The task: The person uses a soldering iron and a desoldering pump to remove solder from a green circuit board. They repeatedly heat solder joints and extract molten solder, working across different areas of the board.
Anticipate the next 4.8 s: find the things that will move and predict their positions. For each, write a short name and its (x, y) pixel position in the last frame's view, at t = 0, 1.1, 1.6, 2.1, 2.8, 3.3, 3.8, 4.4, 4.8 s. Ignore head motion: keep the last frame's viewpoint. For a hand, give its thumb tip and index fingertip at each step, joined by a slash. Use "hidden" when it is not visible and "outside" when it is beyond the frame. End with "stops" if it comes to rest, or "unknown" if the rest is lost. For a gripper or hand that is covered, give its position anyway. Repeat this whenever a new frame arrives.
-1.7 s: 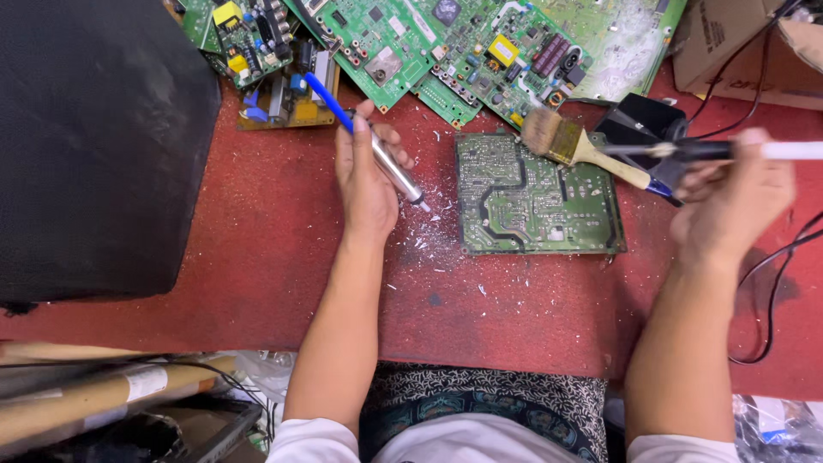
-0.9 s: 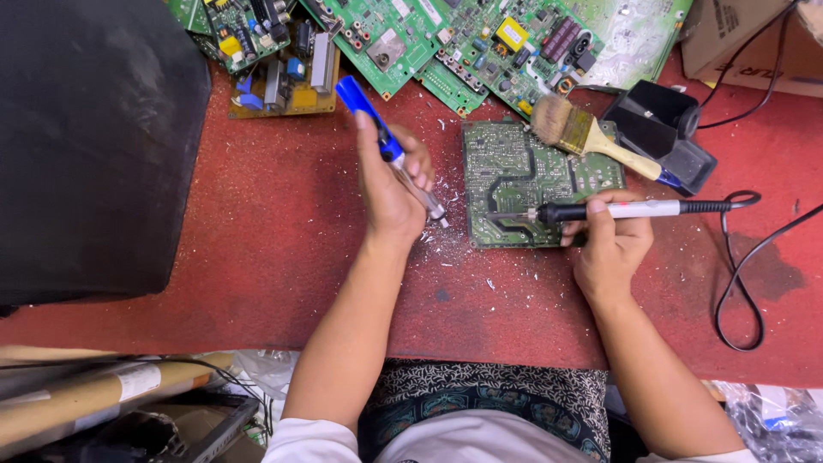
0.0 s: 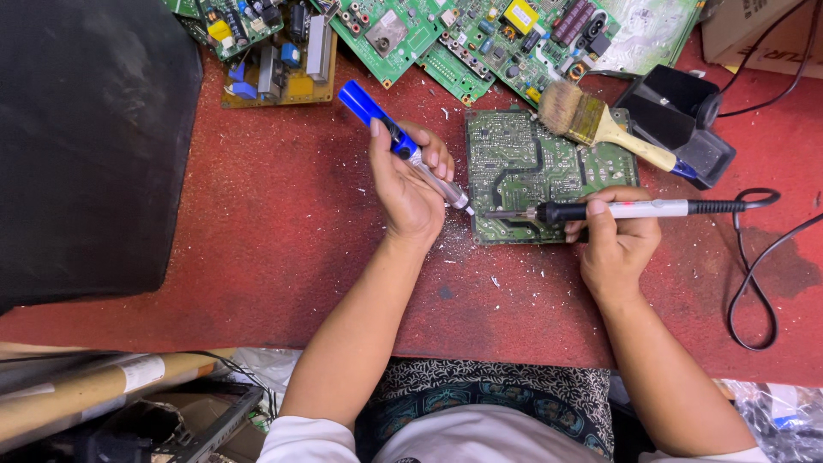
white and black soldering iron: (617, 210) (606, 226) (589, 210) (581, 204) (585, 210) (591, 223) (595, 213) stops
right hand: (596, 201)/(595, 201) (568, 209)/(576, 213) (549, 198)/(553, 200) (540, 191)/(546, 195) (542, 200)/(549, 199) (550, 208)/(557, 208) (563, 202)/(568, 206) (560, 198)/(571, 204) (553, 198)/(569, 204)

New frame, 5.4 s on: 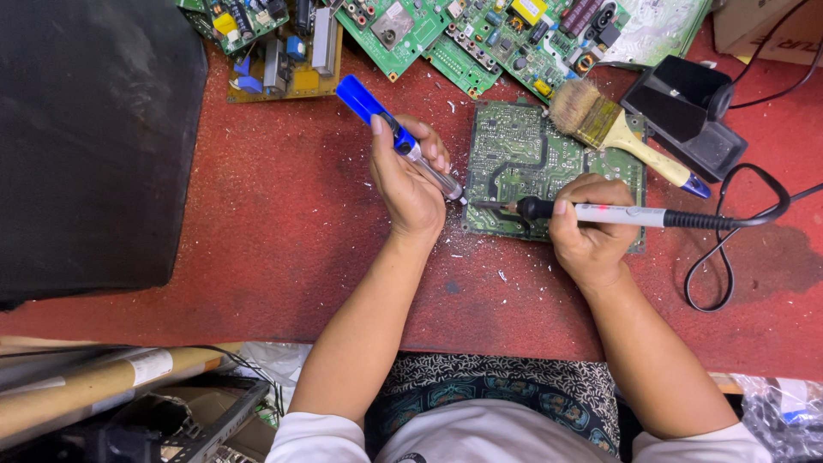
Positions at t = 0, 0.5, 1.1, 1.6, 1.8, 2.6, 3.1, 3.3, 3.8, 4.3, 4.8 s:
white and black soldering iron: (603, 213) (601, 213) (614, 209) (623, 206) (620, 209) (610, 216) (600, 223) (600, 223) (598, 220) (595, 227) (598, 229)
right hand: (556, 196)/(569, 203) (553, 199)/(564, 199) (578, 208)/(581, 201) (597, 200)/(596, 197) (593, 202)/(592, 200) (572, 210)/(572, 204) (560, 217)/(562, 208) (554, 219)/(560, 208) (552, 224)/(554, 203) (552, 227)/(546, 210) (559, 222)/(548, 210)

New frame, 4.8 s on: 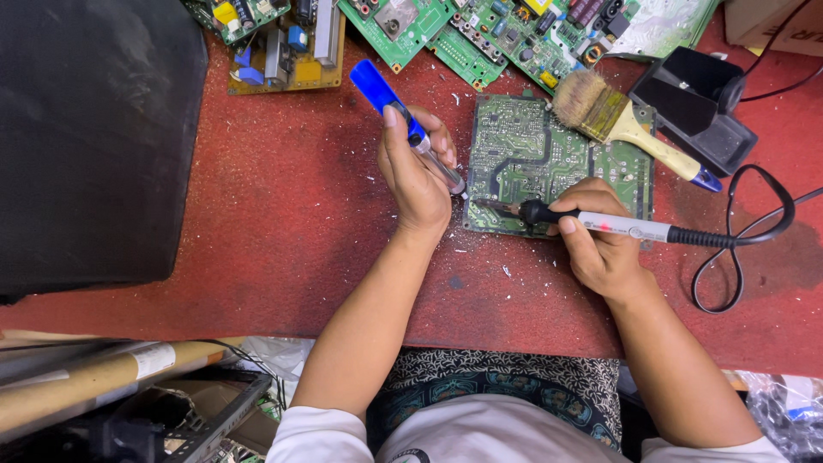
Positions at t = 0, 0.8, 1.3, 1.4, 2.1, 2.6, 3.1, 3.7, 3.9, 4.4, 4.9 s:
white and black soldering iron: (606, 224) (625, 211) (618, 213) (612, 216) (605, 221) stops
right hand: (566, 217)/(555, 205) (593, 208)/(580, 201) (584, 207)/(575, 201) (577, 208)/(569, 200) (564, 211)/(560, 201) stops

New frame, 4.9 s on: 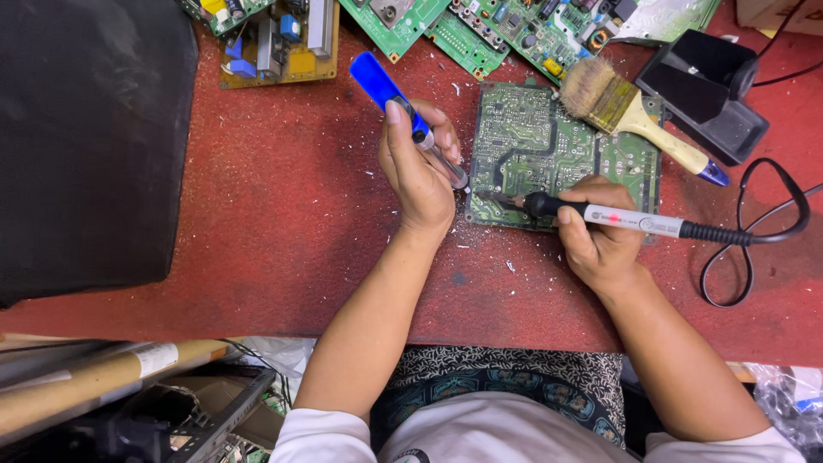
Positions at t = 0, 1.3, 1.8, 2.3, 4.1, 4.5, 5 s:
blue and silver desoldering pump: (411, 122) (414, 124) (415, 125) (413, 127) (395, 123) (402, 121) (410, 59)
white and black soldering iron: (613, 217) (611, 220) (612, 215) (763, 184) hidden (747, 103) (715, 154)
wooden-handled paintbrush: (635, 116) (635, 116) (635, 116) (635, 116) hidden (546, 74) (546, 74)
left hand: (389, 108)/(439, 119) (392, 110)/(440, 121) (393, 111)/(441, 122) (390, 115)/(438, 128) (369, 110)/(419, 120) (384, 110)/(424, 119) (453, 72)/(451, 73)
right hand: (564, 208)/(567, 195) (562, 207)/(564, 196) (566, 206)/(568, 194) (726, 147)/(738, 128) unknown

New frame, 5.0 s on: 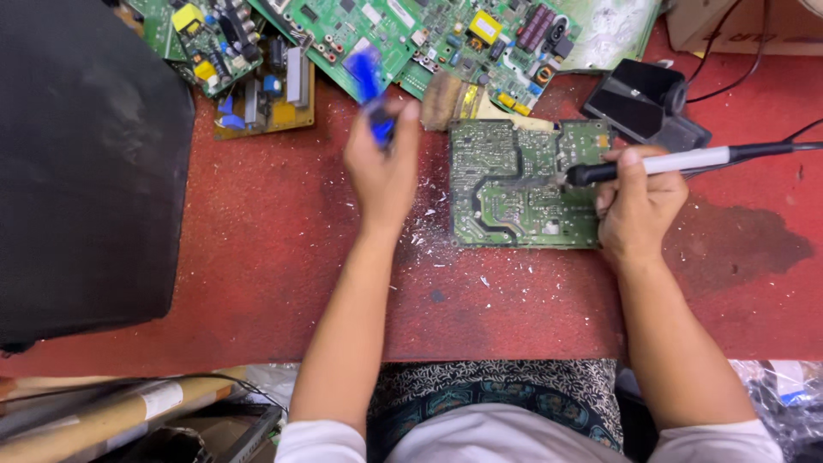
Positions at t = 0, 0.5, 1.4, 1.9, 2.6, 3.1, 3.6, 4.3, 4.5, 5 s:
blue and silver desoldering pump: (374, 103) (480, 87) (334, 84) (375, 151) (401, 155) (392, 158) (392, 160) (388, 159) (380, 157) (387, 157)
white and black soldering iron: (656, 165) (631, 186) (613, 187) (605, 193) (594, 203) (596, 206) (596, 207) (582, 207) (571, 209) (569, 217)
wooden-handled paintbrush: (489, 108) (506, 113) (372, 84) (362, 89) stops
left hand: (412, 111)/(411, 112) (459, 104)/(476, 90) (378, 87)/(345, 68) (371, 136)/(380, 116) (417, 151)/(420, 132) (405, 155)/(412, 131) (406, 158)/(411, 133) (404, 155)/(407, 131) stops
right hand: (632, 150)/(615, 161) (596, 176)/(581, 184) (573, 184)/(569, 177) (567, 192)/(565, 184) (554, 197)/(556, 190) (556, 200)/(557, 194) (554, 202)/(557, 196) (535, 199)/(542, 193) (526, 201)/(533, 196) (519, 210)/(531, 208)

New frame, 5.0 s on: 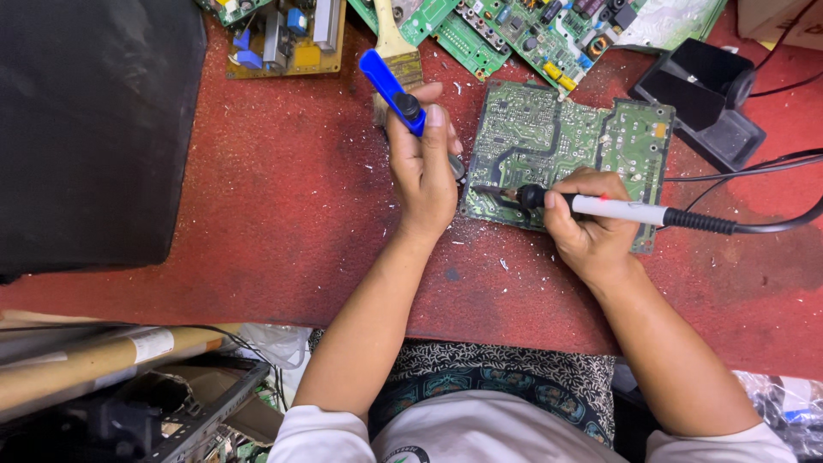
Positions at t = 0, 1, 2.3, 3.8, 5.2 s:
blue and silver desoldering pump: (414, 118) (415, 121) (371, 141) (340, 117) (411, 115)
white and black soldering iron: (603, 207) (616, 199) (640, 200) (639, 198) (625, 202)
left hand: (433, 114)/(438, 93) (434, 119)/(440, 95) (325, 154)/(410, 170) (318, 99)/(333, 60) (387, 95)/(436, 83)
right hand: (549, 194)/(562, 193) (567, 186)/(577, 188) (594, 184)/(602, 189) (596, 183)/(602, 184) (578, 189)/(587, 189)

